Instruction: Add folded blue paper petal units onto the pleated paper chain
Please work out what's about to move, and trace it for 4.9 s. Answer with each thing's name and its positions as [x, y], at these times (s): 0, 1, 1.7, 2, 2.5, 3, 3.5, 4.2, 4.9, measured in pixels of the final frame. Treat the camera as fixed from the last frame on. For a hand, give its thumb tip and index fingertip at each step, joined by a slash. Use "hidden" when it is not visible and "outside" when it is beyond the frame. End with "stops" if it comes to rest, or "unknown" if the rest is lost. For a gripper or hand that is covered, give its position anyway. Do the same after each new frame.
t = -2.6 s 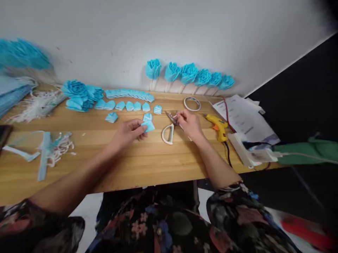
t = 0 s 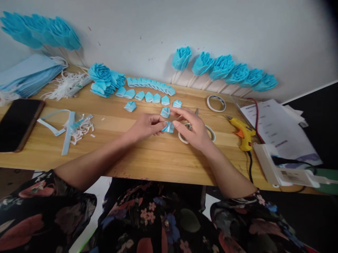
folded blue petal unit: [168, 127] [168, 127] [168, 122] [167, 121] [167, 121] [167, 122] [166, 122] [169, 123] [169, 117]
right hand: [174, 123]/[168, 111] [185, 112]/[179, 105] [192, 114]/[190, 114] [197, 110]/[194, 111] [180, 122]/[175, 121] [176, 124]/[170, 123] [172, 127]/[165, 123] [171, 124]/[167, 113] [172, 120]/[170, 108]

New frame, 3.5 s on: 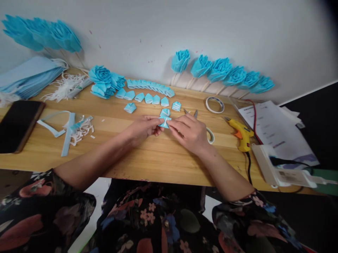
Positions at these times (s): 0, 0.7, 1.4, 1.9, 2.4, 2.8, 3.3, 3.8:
folded blue petal unit: [165, 123] [168, 124] [168, 118] [169, 122] [167, 126] [169, 126] [169, 126] [168, 130]
left hand: [167, 121]/[164, 125] [172, 125]/[165, 130] [170, 127]/[162, 128] [171, 129]/[163, 131] [167, 121]/[161, 125] [169, 122]/[163, 125] [170, 119]/[164, 124] [169, 123]/[165, 128]
right hand: [171, 128]/[164, 124] [170, 125]/[166, 115] [171, 121]/[169, 110] [172, 122]/[171, 110] [183, 115]/[179, 106] [191, 112]/[189, 113] [193, 111]/[190, 113] [180, 121]/[174, 122]

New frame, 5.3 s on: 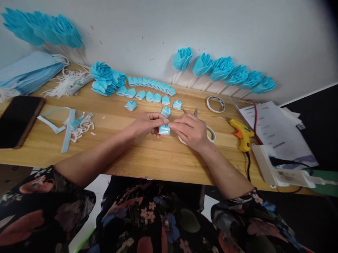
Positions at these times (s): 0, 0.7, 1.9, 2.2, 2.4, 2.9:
folded blue petal unit: [164, 129] [164, 124] [169, 119] [168, 120] [166, 121] [167, 127]
white-handled scissors: [194, 119] [194, 119] [194, 119] [194, 119] [194, 119] [200, 122]
left hand: [173, 122]/[166, 126] [169, 118]/[164, 122] [169, 123]/[163, 126] [168, 121]/[162, 126] [167, 122]/[161, 128] [170, 127]/[160, 132]
right hand: [173, 127]/[166, 127] [172, 119]/[171, 129] [171, 121]/[177, 128] [171, 124]/[175, 130] [187, 114]/[182, 111] [196, 139]/[194, 125]

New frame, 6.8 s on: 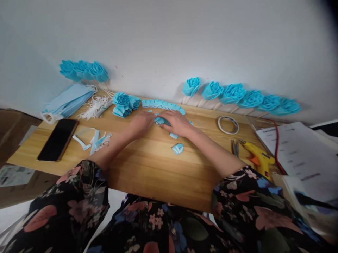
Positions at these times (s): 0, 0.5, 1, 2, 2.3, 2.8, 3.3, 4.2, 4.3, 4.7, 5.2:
pleated blue paper chain: [164, 104] [164, 104] [164, 104] [163, 108] [164, 121] [162, 124] [168, 125] [176, 125] [176, 125] [149, 93] [137, 94]
folded blue petal unit: [174, 135] [174, 135] [191, 133] hidden hidden hidden hidden hidden hidden hidden hidden
folded blue petal unit: [160, 121] [179, 155] hidden hidden hidden hidden hidden hidden hidden hidden hidden
left hand: [154, 120]/[157, 119] [171, 156]/[178, 153] [163, 118]/[167, 116] [155, 102]/[158, 101] [153, 111]/[158, 110] [132, 125]/[135, 123] [175, 133]/[177, 141] [175, 132]/[172, 136] [176, 131]/[173, 136] [146, 98]/[147, 107] [132, 98]/[134, 106]
right hand: [161, 125]/[157, 117] [186, 158]/[181, 150] [186, 135]/[183, 128] [181, 110]/[179, 111] [184, 123]/[183, 124] [180, 125]/[181, 124] [188, 125]/[186, 120] [184, 131]/[182, 117] [184, 130]/[182, 116] [183, 122]/[178, 113] [149, 125]/[146, 126]

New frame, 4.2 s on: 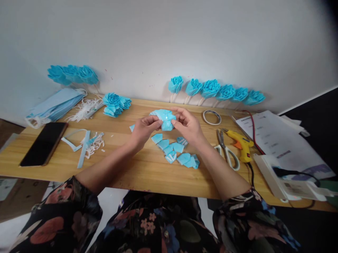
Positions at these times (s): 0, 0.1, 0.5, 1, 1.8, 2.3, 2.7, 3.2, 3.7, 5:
pleated blue paper chain: [164, 117] [164, 116] [135, 87] [124, 90] [155, 115] [156, 116] [157, 117] [158, 117] [159, 117] [162, 119]
folded blue petal unit: [132, 128] [132, 128] [132, 128] [132, 128] [160, 132] [161, 129] [162, 129] [162, 129] [162, 129] [162, 133]
left hand: [164, 122]/[162, 127] [164, 121]/[162, 127] [134, 92]/[135, 101] [121, 94]/[124, 102] [154, 118]/[155, 125] [156, 120]/[157, 126] [157, 120]/[158, 128] [161, 125]/[161, 118] [161, 125]/[162, 118] [162, 129]/[164, 121]
right hand: [172, 121]/[169, 110] [171, 120]/[169, 109] [169, 112]/[165, 107] [140, 123]/[138, 124] [165, 128]/[167, 123] [167, 126]/[169, 123] [168, 126]/[169, 123] [168, 124]/[169, 122] [163, 124]/[167, 128] [161, 129]/[164, 130]

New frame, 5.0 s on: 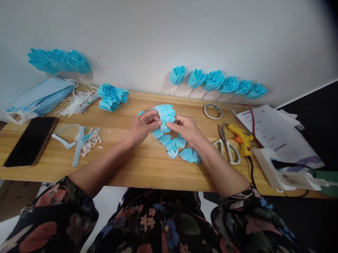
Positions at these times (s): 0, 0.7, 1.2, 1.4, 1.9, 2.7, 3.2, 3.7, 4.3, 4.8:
pleated blue paper chain: [165, 112] [165, 112] [163, 112] [165, 113] [161, 110] [166, 112] [168, 113] [175, 115] [198, 83] [195, 104]
folded blue petal unit: [165, 127] [165, 128] [166, 128] [167, 129] [163, 124] [166, 126] [165, 135] [170, 144] [176, 119] [182, 144]
left hand: [166, 124]/[166, 115] [163, 120]/[166, 113] [163, 120]/[164, 114] [165, 122]/[166, 116] [158, 117]/[159, 109] [164, 123]/[165, 112] [166, 126]/[167, 112] [172, 141]/[178, 129] [160, 118]/[164, 114] [176, 123]/[180, 118]
right hand: [164, 124]/[166, 125] [165, 123]/[166, 125] [168, 119]/[168, 123] [168, 120]/[171, 124] [167, 119]/[166, 126] [167, 123]/[170, 126] [185, 104]/[173, 114] [179, 114]/[173, 103] [204, 82]/[200, 69] [202, 95]/[194, 82]

